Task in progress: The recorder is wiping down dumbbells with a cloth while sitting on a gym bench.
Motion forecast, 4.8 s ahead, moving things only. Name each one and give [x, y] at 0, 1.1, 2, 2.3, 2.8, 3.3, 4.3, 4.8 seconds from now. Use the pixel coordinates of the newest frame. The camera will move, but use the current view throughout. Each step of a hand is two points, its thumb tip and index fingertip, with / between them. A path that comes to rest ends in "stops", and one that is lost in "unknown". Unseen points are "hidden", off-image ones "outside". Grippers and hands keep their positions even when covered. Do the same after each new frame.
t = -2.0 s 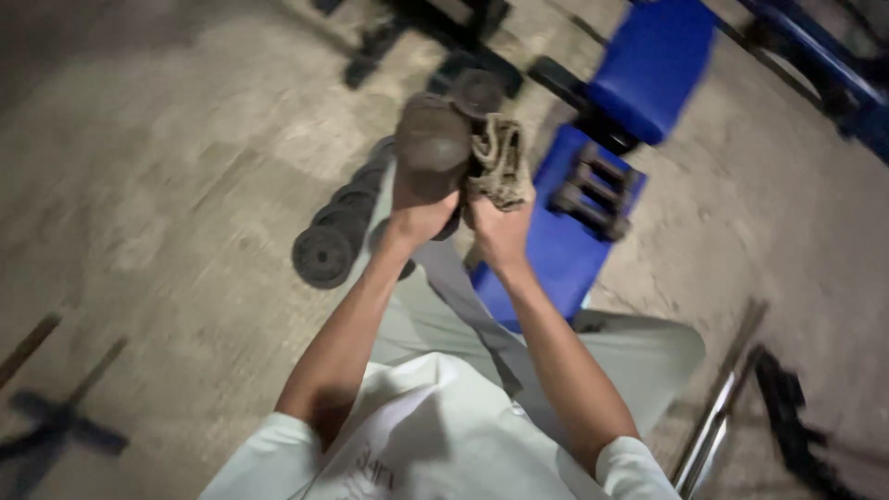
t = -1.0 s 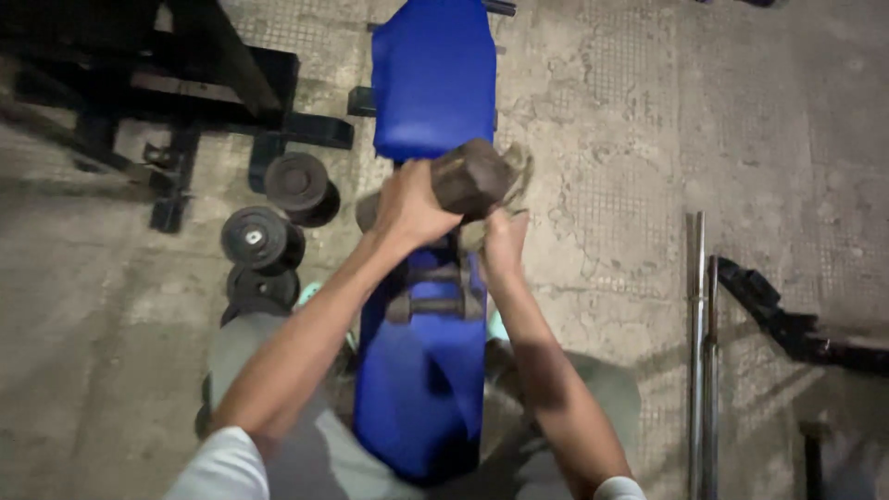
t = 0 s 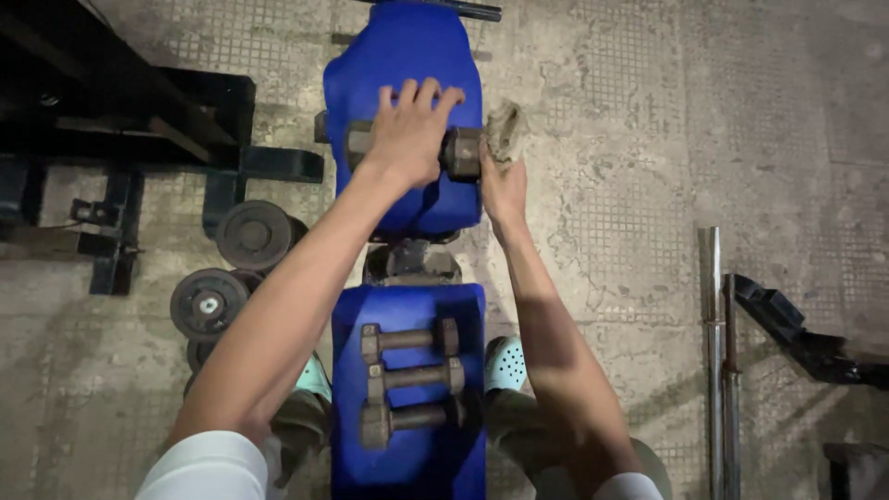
large hex dumbbell: [415, 149] [444, 214] stops
beige cloth: [501, 135] [502, 309] [455, 448] [478, 425] [435, 458] [435, 460] [428, 476] [407, 412]
medium hex dumbbell: [417, 418] [426, 347] [438, 446] [453, 434] [423, 373] [428, 374] [419, 379] [417, 365]
left hand: [424, 161]/[454, 106] [437, 337]/[437, 316] [458, 402]/[467, 384] [458, 398]/[464, 371] [444, 331]/[445, 302] [460, 349]/[451, 317] [449, 346]/[446, 316] [438, 337]/[446, 316]
right hand: [485, 144]/[494, 131] [481, 325]/[494, 306] [465, 472]/[469, 421] [488, 455]/[489, 414] [399, 485]/[433, 436] [425, 463]/[437, 441] [414, 492]/[415, 474] [398, 422]/[407, 404]

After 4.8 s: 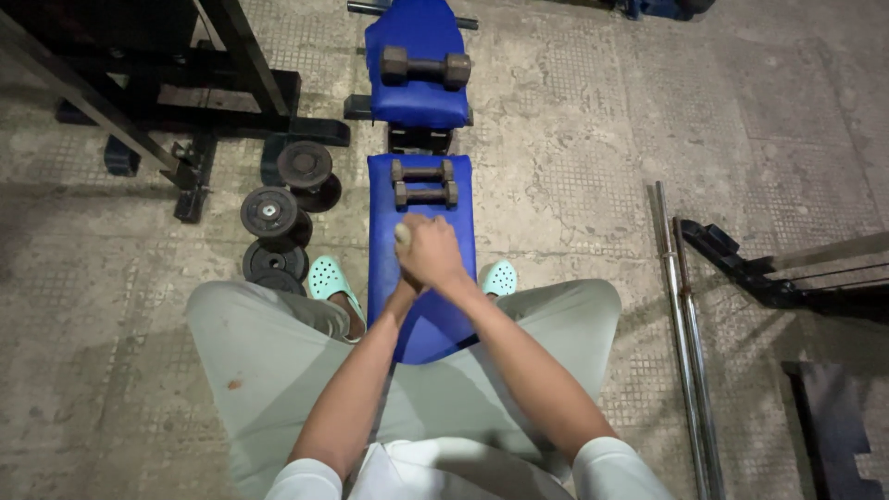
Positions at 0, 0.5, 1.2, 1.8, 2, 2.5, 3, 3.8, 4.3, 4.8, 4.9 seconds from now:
beige cloth: [407, 236] [419, 236] [414, 221] [426, 232] [426, 234] [431, 233] [459, 251] [412, 282] stops
medium hex dumbbell: [414, 261] [415, 257] [419, 246] [420, 255] [421, 255] [425, 252] [403, 231] [404, 253] [410, 245] [413, 256] [414, 248]
left hand: [430, 255]/[437, 240] [437, 256]/[435, 235] [447, 254]/[448, 242] [449, 253]/[439, 225] [450, 253]/[443, 228] [447, 256]/[450, 244] [409, 218]/[395, 200] [425, 234]/[399, 230] [422, 228]/[409, 224] [433, 248]/[420, 235] [435, 239]/[420, 230]
right hand: [401, 244]/[407, 230] [413, 239]/[416, 223] [402, 221]/[413, 215] [415, 257]/[413, 231] [413, 239]/[421, 221] [421, 221]/[417, 220] [479, 233]/[478, 234] [390, 275]/[396, 271] [390, 259]/[405, 245] [392, 269]/[392, 267] [392, 262]/[400, 258]

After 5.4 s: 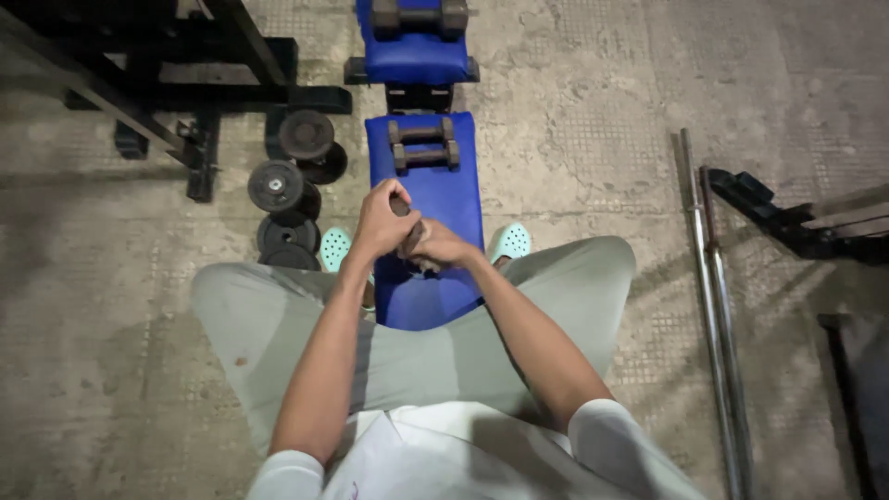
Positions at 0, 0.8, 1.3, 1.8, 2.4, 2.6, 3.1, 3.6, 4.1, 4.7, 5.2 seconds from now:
beige cloth: [420, 250] [448, 235] [419, 215] [417, 211] [411, 241] [420, 224] [417, 209] [403, 219] [414, 204] [419, 206] [409, 245]
medium hex dumbbell: [410, 226] [401, 223] [417, 238] [426, 234] [424, 256] [427, 248] [422, 234] [418, 241] [424, 232] [426, 230] [416, 263]
left hand: [417, 210]/[401, 202] [394, 217]/[380, 213] [438, 235]/[431, 219] [451, 239]/[450, 224] [459, 247]/[458, 227] [456, 246]/[453, 227] [451, 240]/[448, 221] [452, 240]/[450, 217] [448, 238]/[447, 226] [452, 243]/[448, 223] [451, 239]/[444, 217]
right hand: [403, 254]/[408, 249] [462, 195]/[429, 198] [406, 227]/[409, 203] [403, 216]/[404, 208] [414, 251]/[414, 228] [414, 235]/[420, 222] [406, 222]/[416, 205] [398, 232]/[409, 217] [404, 211]/[418, 207] [405, 212]/[416, 211] [409, 264]/[403, 238]

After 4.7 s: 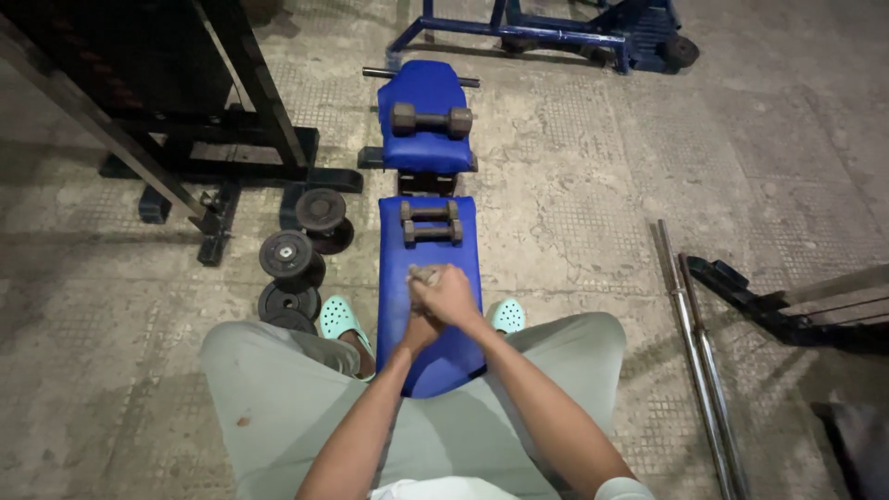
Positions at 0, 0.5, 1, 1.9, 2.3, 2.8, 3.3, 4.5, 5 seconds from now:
beige cloth: [424, 276] [416, 311] [426, 289] [432, 290] [411, 317] [431, 291] [410, 313] [447, 292] [446, 269]
medium hex dumbbell: [425, 300] [414, 331] [424, 309] [425, 313] [415, 338] [424, 313] [415, 332] [417, 289] [433, 130]
left hand: [450, 313]/[447, 294] [449, 309]/[443, 288] [453, 312]/[443, 288] [448, 313]/[447, 297] [447, 315]/[444, 294] [451, 312]/[447, 293] [444, 319]/[442, 296] [416, 296]/[413, 282] [431, 164]/[427, 138]
right hand: [411, 281]/[420, 280] [414, 329]/[411, 304] [421, 274]/[417, 266] [415, 289]/[418, 289] [416, 331]/[412, 308] [414, 293]/[411, 285] [413, 324]/[410, 303] [436, 284]/[439, 291] [436, 265]/[441, 261]

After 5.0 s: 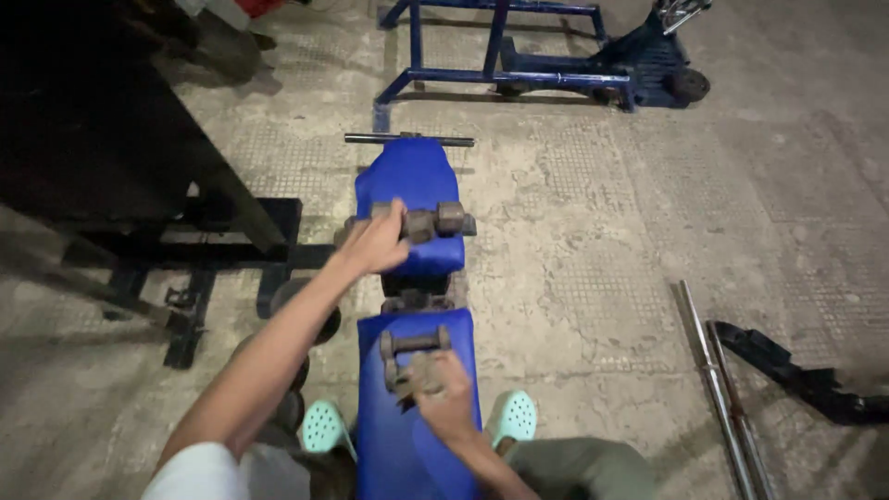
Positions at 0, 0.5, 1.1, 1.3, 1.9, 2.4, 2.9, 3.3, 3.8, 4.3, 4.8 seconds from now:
beige cloth: [424, 376] [457, 333] [425, 241] [436, 247] [466, 324] [472, 340] [396, 410] [398, 414] [413, 361] [405, 392] [449, 366]
medium hex dumbbell: [389, 228] [401, 211] [399, 211] [386, 203] stops
small hex dumbbell: [415, 342] [415, 342] [415, 342] [415, 342] [410, 342] [369, 408] [391, 460] [403, 437] [403, 424] [417, 412] [421, 423]
left hand: [404, 241]/[398, 211] [404, 227]/[416, 206] [411, 230]/[417, 215] [412, 235]/[414, 206] [405, 351]/[409, 341] [385, 357]/[386, 345] [429, 395]/[432, 375] [437, 377]/[444, 354] [458, 375]/[459, 351] [465, 384]/[465, 361] [466, 383]/[458, 369]
right hand: [412, 373]/[418, 366] [452, 330]/[456, 330] [415, 227]/[425, 219] [427, 235]/[436, 230] [463, 301]/[467, 294] [489, 319]/[482, 307] [394, 425]/[395, 404] [397, 425]/[397, 398] [403, 365]/[414, 357] [408, 402]/[413, 383] [436, 341]/[433, 348]

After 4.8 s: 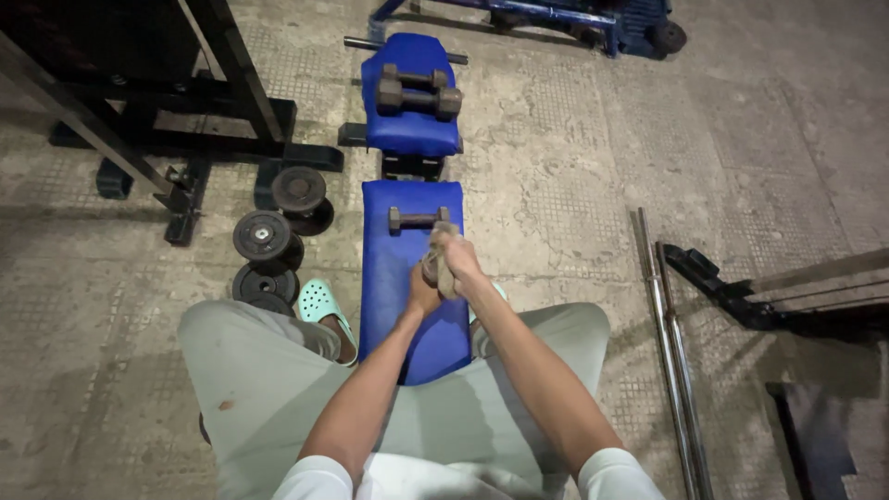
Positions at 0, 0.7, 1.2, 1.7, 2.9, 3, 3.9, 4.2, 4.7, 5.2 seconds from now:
beige cloth: [443, 258] [423, 252] [398, 268] [408, 262] [431, 266] [432, 266] hidden hidden hidden hidden
small hex dumbbell: [429, 275] [422, 278] [401, 289] [407, 284] [417, 283] [415, 280] [420, 291] [430, 282] [420, 277] [420, 279]
left hand: [456, 274]/[450, 263] [452, 276]/[450, 264] [432, 278]/[435, 263] [444, 283]/[441, 262] [441, 287]/[440, 272] [427, 291]/[417, 264] [439, 255]/[435, 241] [458, 275]/[441, 269] [445, 262]/[428, 261] [431, 260]/[425, 259]
right hand: [434, 235]/[430, 242] [408, 249]/[418, 246] [407, 271]/[404, 261] [395, 265]/[405, 257] [422, 242]/[418, 240] [438, 237]/[426, 242] [392, 297]/[396, 282] [407, 290]/[411, 267] [394, 284]/[400, 273] [396, 304]/[397, 286]

